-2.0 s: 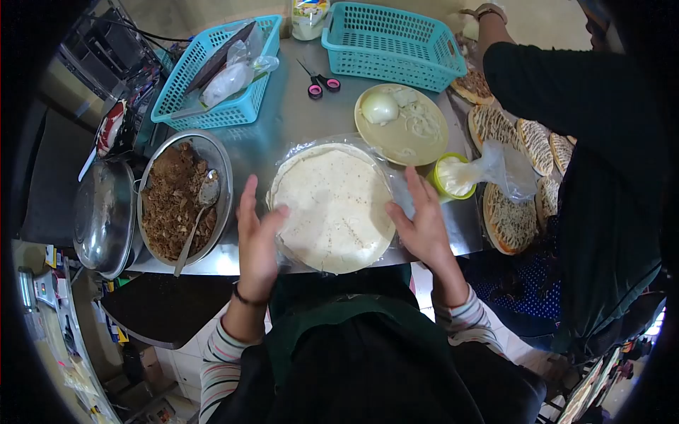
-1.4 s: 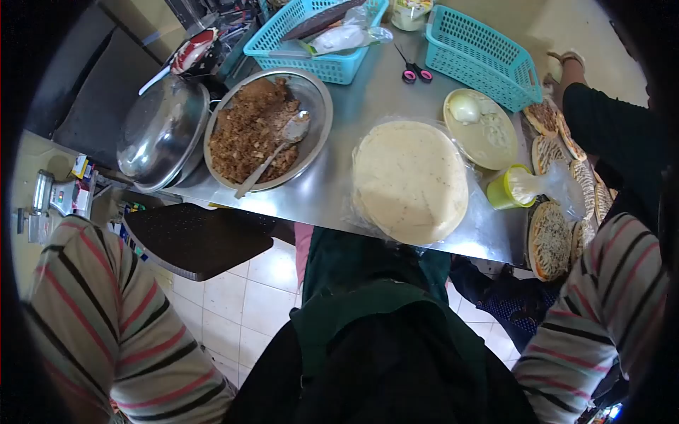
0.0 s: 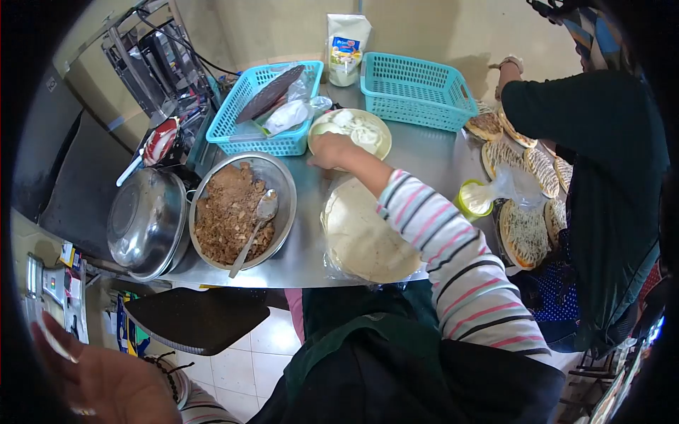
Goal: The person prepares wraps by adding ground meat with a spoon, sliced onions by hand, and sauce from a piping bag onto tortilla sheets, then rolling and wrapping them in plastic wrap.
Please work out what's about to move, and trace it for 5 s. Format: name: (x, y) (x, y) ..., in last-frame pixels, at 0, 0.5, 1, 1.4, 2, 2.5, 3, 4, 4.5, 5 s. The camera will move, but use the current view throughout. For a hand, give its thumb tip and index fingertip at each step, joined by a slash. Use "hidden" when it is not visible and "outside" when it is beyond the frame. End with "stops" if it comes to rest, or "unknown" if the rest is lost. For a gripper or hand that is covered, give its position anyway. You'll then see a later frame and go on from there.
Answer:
green plastic cup: (472, 201) (467, 204) (420, 138) stops
piping bag of white sauce: (499, 191) (492, 190) (445, 117) stops
metal spoon: (258, 227) (258, 227) (255, 234) (250, 226) (268, 193) (270, 179) (280, 187) stops
round brown lattice tray: (269, 93) (269, 93) (269, 93) (269, 93) (269, 93) (269, 93) (269, 93) (185, 61) (134, 394) outside
right hand: (316, 163)/(320, 150) (460, 223)/(476, 204) (435, 173)/(437, 160) (244, 275)/(220, 268) (273, 183)/(276, 179) (280, 175)/(277, 171) (300, 126)/(297, 123) (238, 13)/(227, 6) (143, 386)/(134, 405) (152, 385)/(126, 403)

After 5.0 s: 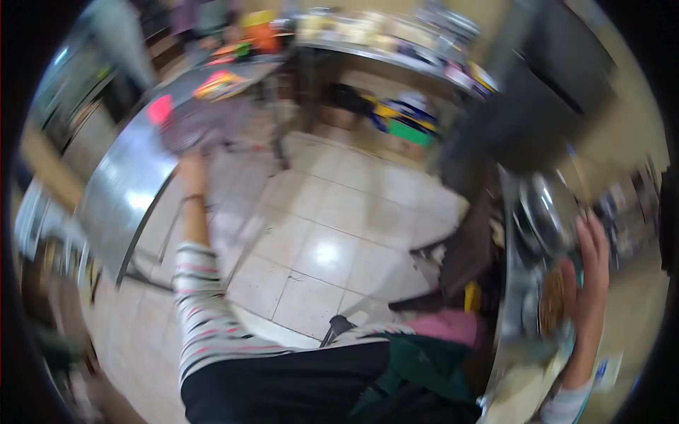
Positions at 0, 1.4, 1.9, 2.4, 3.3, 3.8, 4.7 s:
pack of clear plastic sheets: hidden (587, 335) (573, 335) (600, 326) (588, 326) (595, 325) (587, 325)
left hand: (199, 152)/(196, 156) (560, 189)/(568, 173) (583, 276)/(590, 272) (586, 319)/(595, 311) (583, 313)/(587, 307) (610, 307)/(608, 305) (589, 319)/(589, 312)
right hand: (573, 259)/(580, 224) (607, 311)/(606, 308) (589, 334)/(587, 341) (619, 325)/(621, 324) (593, 369)/(594, 365) (586, 349)/(610, 343) (597, 336)/(592, 336)

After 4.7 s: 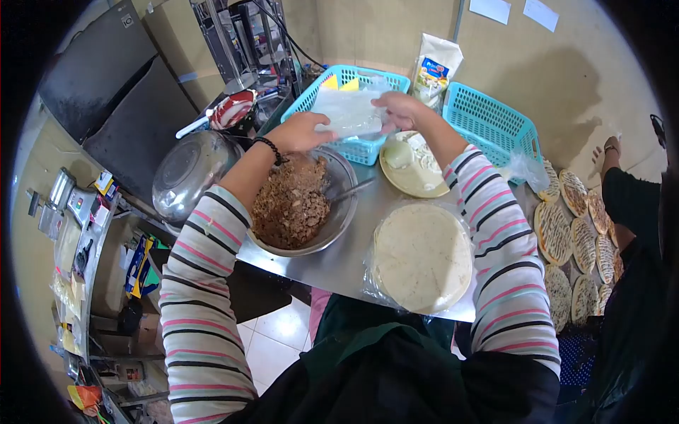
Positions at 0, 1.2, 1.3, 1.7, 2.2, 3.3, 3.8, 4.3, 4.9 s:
metal spoon: (346, 192) (346, 192) (342, 193) (351, 193) (398, 199) (453, 236) (335, 192) (336, 194) (455, 226)
left hand: (330, 127)/(325, 120) (291, 270)/(256, 255) (290, 266)/(254, 250) (300, 275)/(278, 259) (379, 299)/(378, 280) (394, 291)/(388, 273) (388, 287)/(382, 262) (388, 284)/(387, 267) (388, 257)/(383, 246)
right hand: (369, 98)/(370, 101) (375, 199)/(369, 187) (351, 186)/(346, 183) (372, 176)/(364, 181) (442, 186)/(429, 188) (495, 255)/(485, 244) (351, 182)/(348, 181) (359, 174)/(353, 181) (489, 217)/(478, 218)

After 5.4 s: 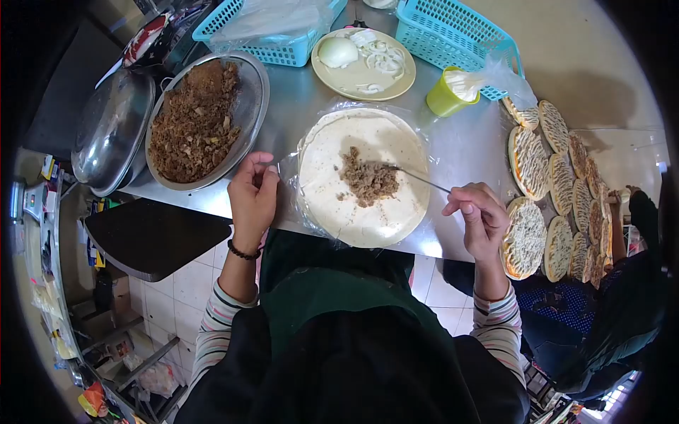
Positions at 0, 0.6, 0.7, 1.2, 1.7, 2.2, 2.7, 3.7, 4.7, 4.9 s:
metal spoon: (419, 178) (241, 89) (252, 82) stops
onion slivers: hidden hidden hidden hidden hidden hidden hidden (380, 64) (355, 168) (355, 175)
left hand: (272, 169)/(270, 157) (313, 171)/(331, 147) (316, 167)/(337, 143) (347, 207)/(352, 171) (340, 209)/(339, 169) (340, 206)/(343, 167) (335, 192)/(337, 176) (330, 194)/(334, 176) (346, 169)/(347, 157) (352, 177)/(352, 162)
right hand: (466, 201)/(455, 188) (257, 60)/(278, 35) (297, 64)/(318, 29) (371, 214)/(359, 165) (377, 203)/(372, 167) (388, 119)/(384, 99) (381, 61)/(375, 56) (373, 71)/(380, 68) (357, 172)/(355, 171) (361, 178)/(356, 172)

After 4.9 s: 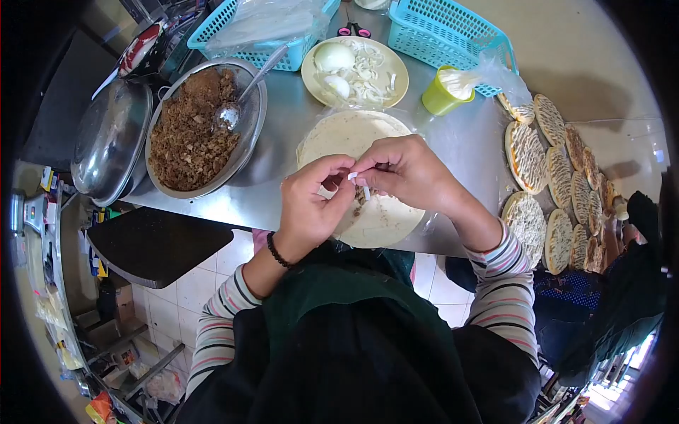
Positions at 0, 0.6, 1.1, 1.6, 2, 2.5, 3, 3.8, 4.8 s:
green plastic cup: (446, 92) (446, 92) (446, 92) (446, 92) (446, 92) (440, 107) (443, 105) (448, 101) (448, 101)
piping bag of white sauce: (475, 78) (475, 78) (475, 78) (475, 78) (475, 78) (461, 87) (469, 71) (398, 125) (461, 136)
onion slivers: (354, 177) (367, 183) (370, 186) (366, 186) (369, 184) (369, 184) (369, 184) (369, 184) hidden
left hand: (352, 180)/(351, 165) (348, 187)/(347, 181) (351, 182)/(349, 174) (361, 192)/(360, 186) (387, 180)/(380, 166) (461, 85)/(453, 82) outside/(491, 15) (417, 71)/(407, 96) (485, 97)/(498, 107)
right hand: (361, 180)/(355, 174) (392, 182)/(390, 175) (448, 151)/(446, 146) (385, 181)/(386, 175) (450, 108)/(480, 96) (422, 111)/(456, 86) (443, 113)/(461, 55) (344, 153)/(343, 135) (405, 137)/(408, 126)

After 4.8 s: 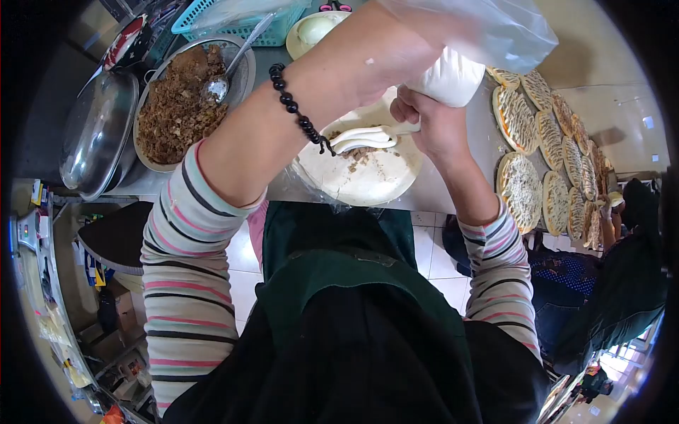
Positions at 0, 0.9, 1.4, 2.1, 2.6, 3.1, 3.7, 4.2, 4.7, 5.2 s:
green plastic cup: (433, 61) (433, 61) (437, 86) (436, 86) (421, 57) stops
piping bag of white sauce: (451, 70) (432, 56) (427, 52) (403, 61) (446, 56) (457, 59) stops
tortilla sheet: (361, 148) (361, 148) (361, 148) (361, 148) (361, 148) (354, 138) (354, 125) (355, 127) (346, 118) (363, 129)

